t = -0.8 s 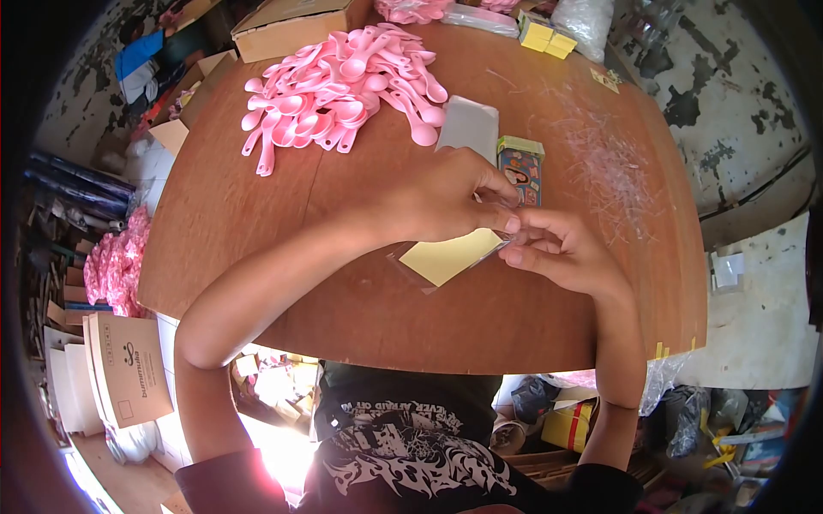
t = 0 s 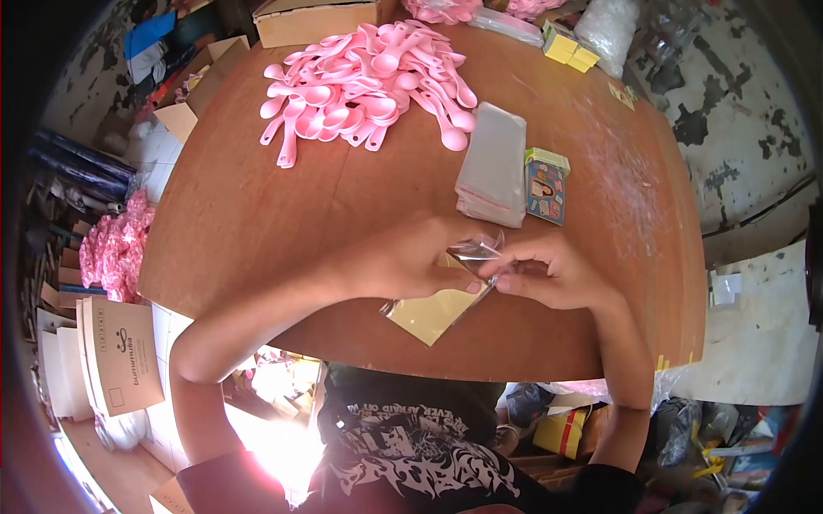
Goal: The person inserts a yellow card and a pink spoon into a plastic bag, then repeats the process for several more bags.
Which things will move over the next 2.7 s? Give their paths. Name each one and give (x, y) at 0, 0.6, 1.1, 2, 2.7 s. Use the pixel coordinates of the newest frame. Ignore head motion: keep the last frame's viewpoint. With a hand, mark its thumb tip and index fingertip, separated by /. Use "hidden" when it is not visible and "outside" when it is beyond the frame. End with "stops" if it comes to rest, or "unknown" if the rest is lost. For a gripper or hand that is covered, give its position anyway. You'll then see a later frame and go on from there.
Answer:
clear plastic bag with yellow card: (447, 293) (443, 286) (438, 275) (442, 265) (565, 86)
pink plastic spoon: hidden (423, 91) (495, 103) (472, 205) (557, 78)
left hand: (478, 281)/(491, 246) (455, 294)/(466, 266) (452, 273)/(463, 241) (452, 217)/(465, 235) (430, 193)/(438, 162)
right hand: (504, 270)/(493, 262) (426, 104)/(435, 96) (500, 83)/(494, 69) (476, 182)/(491, 158) (600, 80)/(595, 65)

